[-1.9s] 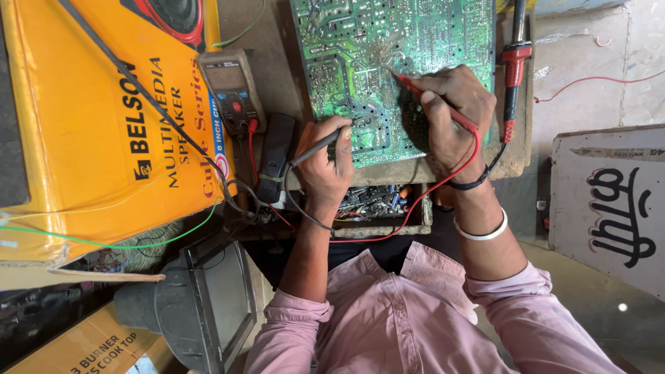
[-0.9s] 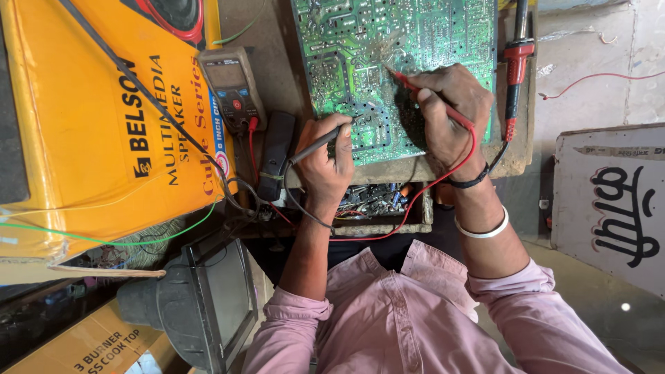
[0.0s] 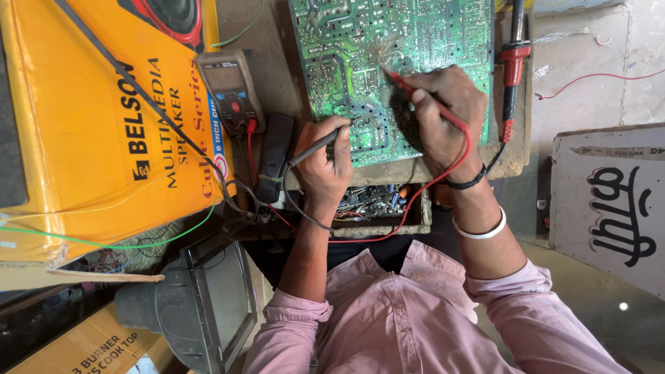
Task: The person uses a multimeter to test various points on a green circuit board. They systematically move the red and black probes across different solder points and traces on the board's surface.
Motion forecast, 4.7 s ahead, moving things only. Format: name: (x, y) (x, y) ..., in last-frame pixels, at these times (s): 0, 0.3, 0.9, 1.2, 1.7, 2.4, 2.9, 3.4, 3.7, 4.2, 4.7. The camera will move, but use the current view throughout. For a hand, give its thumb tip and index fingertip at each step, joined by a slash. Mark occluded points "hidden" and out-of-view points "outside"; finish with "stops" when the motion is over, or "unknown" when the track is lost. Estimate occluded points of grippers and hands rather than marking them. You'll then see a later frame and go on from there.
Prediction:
red multimeter probe: (428, 100) (420, 100) (419, 97) (421, 100) (423, 102) (422, 101) (422, 101) (420, 99) (416, 99) stops
right hand: (420, 92)/(411, 83) (412, 91)/(404, 80) (411, 91)/(404, 80) (412, 91)/(404, 82) (413, 90)/(406, 83) (411, 90)/(404, 81) (410, 90)/(405, 81) (410, 91)/(403, 80) (407, 90)/(398, 78) (407, 92)/(397, 78) (405, 96)/(397, 81)

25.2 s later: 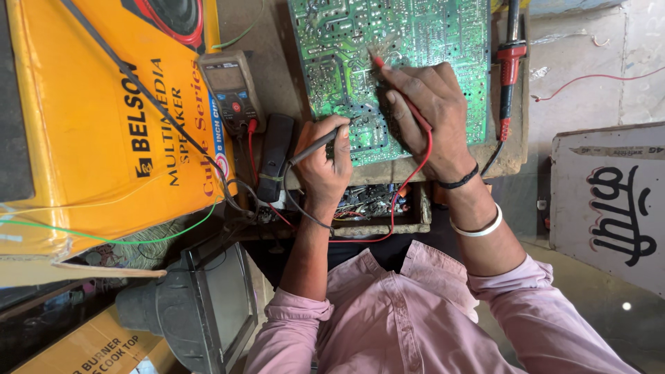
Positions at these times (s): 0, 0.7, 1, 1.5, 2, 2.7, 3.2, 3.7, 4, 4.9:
red multimeter probe: (402, 92) (404, 97) (404, 99) (435, 84) (314, 144) (384, 120) (471, 142) (434, 146) (446, 162) (447, 156)
black multimeter probe: (317, 144) (317, 146) (317, 145) (318, 146) (234, 232) (299, 194) (334, 162) stops
left hand: (346, 126)/(344, 119) (346, 126)/(343, 119) (347, 126)/(344, 120) (347, 127)/(344, 120) (255, 202)/(254, 197) (313, 156)/(311, 155) (349, 124)/(347, 123) (355, 129)/(351, 126) (352, 125)/(349, 123) (349, 127)/(346, 126)
right hand: (390, 93)/(386, 70) (393, 96)/(387, 75) (397, 93)/(390, 73) (425, 76)/(427, 55) (299, 144)/(294, 122) (361, 109)/(358, 102) (462, 119)/(466, 105) (418, 131)/(424, 123) (430, 143)/(435, 142) (427, 129)/(431, 129)

